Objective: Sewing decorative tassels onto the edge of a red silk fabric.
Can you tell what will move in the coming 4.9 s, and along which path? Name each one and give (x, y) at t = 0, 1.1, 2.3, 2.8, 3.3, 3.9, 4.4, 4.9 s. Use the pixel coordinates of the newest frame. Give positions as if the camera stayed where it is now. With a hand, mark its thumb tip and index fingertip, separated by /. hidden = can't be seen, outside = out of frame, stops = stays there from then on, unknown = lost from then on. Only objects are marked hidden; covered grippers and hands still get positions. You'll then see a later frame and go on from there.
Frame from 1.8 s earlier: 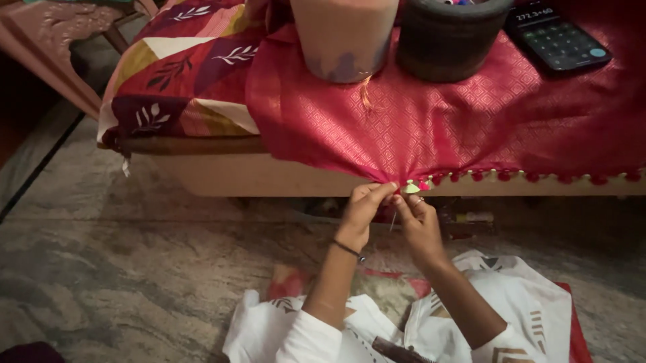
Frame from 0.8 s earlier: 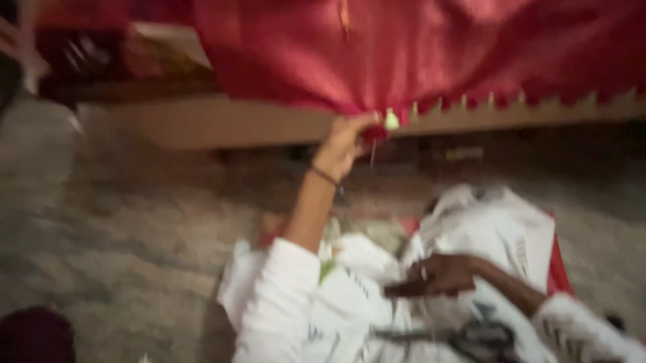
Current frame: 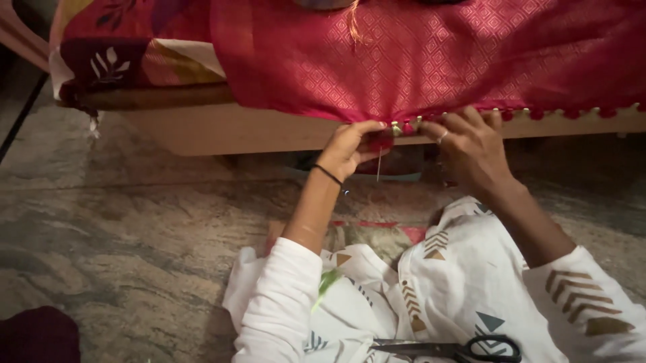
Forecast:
brown plastic comb: (444, 131) (444, 163) (408, 309) stops
red silk fabric: (424, 61) (424, 67) (429, 64) (421, 44) (428, 56) (405, 46) (443, 51) (443, 49)
red thread tassel: (380, 140) (380, 147) (391, 146) hidden hidden hidden (385, 128) (385, 124)
left hand: (379, 125)/(383, 126) (382, 132)/(389, 135) (384, 142)/(391, 150) (383, 131)/(385, 133) (380, 136)/(379, 134) (381, 134)/(382, 134) (388, 132)/(384, 132) (385, 129)/(384, 128)
right hand: (440, 147)/(420, 126) (438, 165)/(420, 157) (392, 154)/(380, 154) (414, 59)/(406, 53) outside (437, 17)/(436, 21) (556, 116)/(554, 125) (581, 193)/(569, 186)

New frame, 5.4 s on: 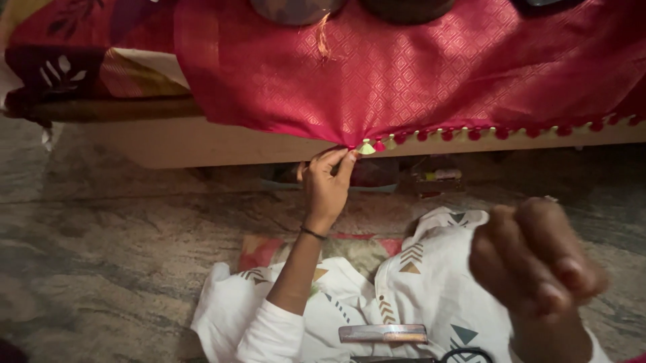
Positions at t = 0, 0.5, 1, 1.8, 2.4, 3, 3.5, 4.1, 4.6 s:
red silk fabric: (404, 73) (389, 80) (386, 84) (385, 80) (378, 79) (382, 81) (379, 77) (388, 77) (386, 77)
red thread tassel: (352, 150) (351, 154) (353, 155) (352, 158) hidden hidden (345, 155) (353, 164) (351, 164)
left hand: (352, 155)/(349, 153) (353, 157)/(350, 154) (354, 159)/(351, 154) (355, 164)/(361, 165) (351, 166)/(347, 161) (350, 164)/(349, 163) (347, 162)/(346, 159) (350, 163)/(357, 158) (348, 164)/(357, 161)

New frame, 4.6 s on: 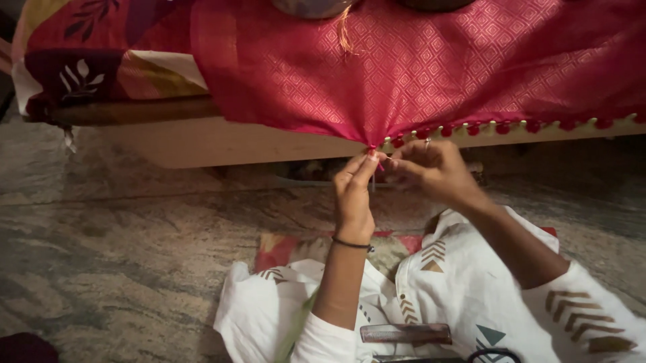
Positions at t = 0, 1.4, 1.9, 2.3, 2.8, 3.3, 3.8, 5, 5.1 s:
red thread tassel: (376, 158) (369, 156) (371, 151) (371, 148) (375, 147) (375, 146) stops
left hand: (373, 158)/(382, 154) (372, 158)/(374, 157) (371, 154)/(377, 154) (374, 153)/(375, 150) (373, 152)/(375, 160) (377, 152)/(375, 155) (370, 147)/(369, 143) (366, 136)/(362, 138) (368, 135)/(364, 140)
right hand: (397, 164)/(393, 159) (396, 164)/(391, 156) (384, 160)/(382, 145) (394, 162)/(384, 148) (391, 153)/(388, 147) (386, 143)/(381, 144) (393, 148)/(389, 151) (397, 149)/(396, 151) (397, 150)/(396, 151)

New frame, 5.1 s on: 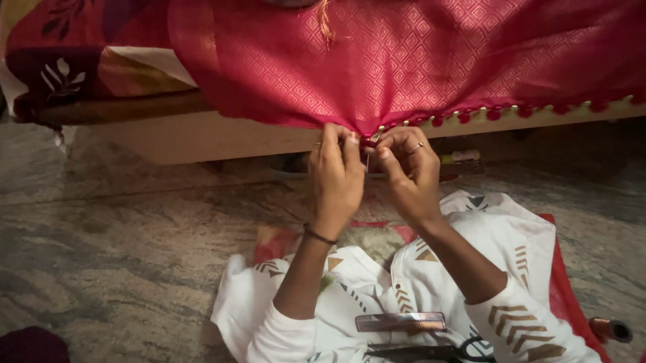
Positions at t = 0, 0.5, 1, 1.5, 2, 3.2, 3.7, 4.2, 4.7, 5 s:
black-handled scissors: (436, 353) (436, 353) (436, 353) (436, 353) (436, 353) (446, 350) (448, 221) (439, 212) (440, 212) (467, 206)
red silk fabric: (404, 58) (404, 63) (398, 60) (400, 60) (397, 63) (381, 69) (384, 75) (390, 77) stops
red thread tassel: (366, 142) (369, 141) (366, 138) (365, 138) (367, 135) (361, 139) (354, 139) (352, 140) (355, 126) (360, 144)
left hand: (354, 134)/(351, 139) (365, 141)/(364, 137) (362, 136)/(357, 133) (357, 134)/(355, 135) (360, 137)/(371, 151) (351, 134)/(347, 139) (341, 144)/(344, 142) (343, 148)/(343, 147) (344, 144)/(343, 144) (349, 142)/(350, 135)
right hand: (384, 148)/(383, 149) (382, 140)/(380, 129) (377, 139)/(378, 132) (380, 138)/(380, 134) (386, 125)/(385, 124) outside/(495, 359) (474, 264)/(491, 264) (452, 245)/(467, 252) (456, 245)/(472, 252) (482, 244)/(502, 245)

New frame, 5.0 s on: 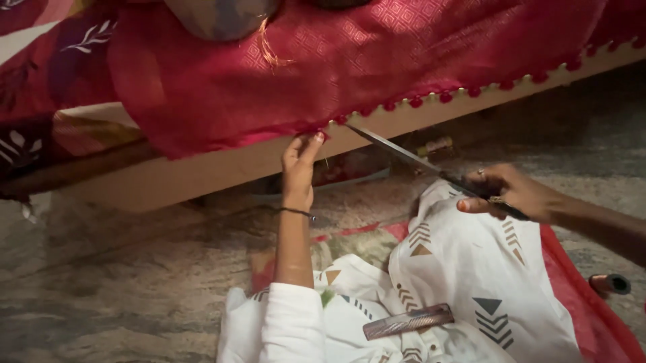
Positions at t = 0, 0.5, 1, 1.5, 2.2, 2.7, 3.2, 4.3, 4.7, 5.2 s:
brown plastic comb: (408, 322) (408, 322) (408, 322) (408, 322) (408, 322) (399, 295) (356, 185) (444, 280) stops
black-handled scissors: (440, 174) (433, 128) (424, 123) (420, 116) (470, 203) (464, 330) (464, 330) (464, 330) (464, 330) (452, 338)
red silk fabric: (343, 63) (343, 63) (343, 63) (343, 63) (343, 63) (343, 63) (334, 59) (347, 51) (335, 55) (334, 72)
sewing needle: hidden (323, 152) (324, 153) (325, 153) (344, 200) (360, 237) stops
left hand: (317, 136)/(317, 129) (326, 164)/(328, 157) (326, 166)/(329, 163) (324, 168)/(326, 165) (342, 197)/(343, 193) (332, 184)/(333, 180) (321, 132)/(328, 131) (320, 134)/(322, 136) (309, 139)/(309, 131) (323, 134)/(330, 134)
right hand: (461, 207)/(481, 205) (497, 144)/(488, 116) (491, 127)/(476, 106) (480, 118)/(459, 97) (499, 212)/(481, 192) (452, 310)/(438, 300) (393, 198)/(376, 188) (346, 121)/(343, 122) (361, 183)/(357, 182) (509, 355)/(477, 330)

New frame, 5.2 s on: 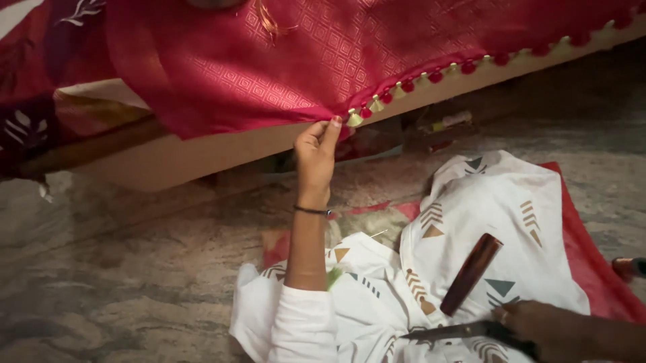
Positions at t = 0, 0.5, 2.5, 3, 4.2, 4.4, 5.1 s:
black-handled scissors: (469, 331) (499, 177) hidden (459, 321) stops
red silk fabric: (348, 52) (343, 45) (347, 59) (363, 43) (370, 27) stops
red thread tassel: (343, 131) (334, 123) (333, 130) (344, 128) (336, 121) (333, 122) (336, 116)
left hand: (337, 121)/(345, 121) (335, 130)/(348, 127) (320, 176)/(316, 177) (332, 129)/(334, 123) (352, 114)/(354, 109) (350, 117)/(348, 112) (337, 119)/(343, 110)
right hand: (529, 348)/(496, 322) (516, 215)/(513, 189) (496, 334)/(475, 334) (387, 111)/(380, 101) (458, 62)/(452, 61) (427, 79)/(425, 78) (479, 70)/(469, 75)

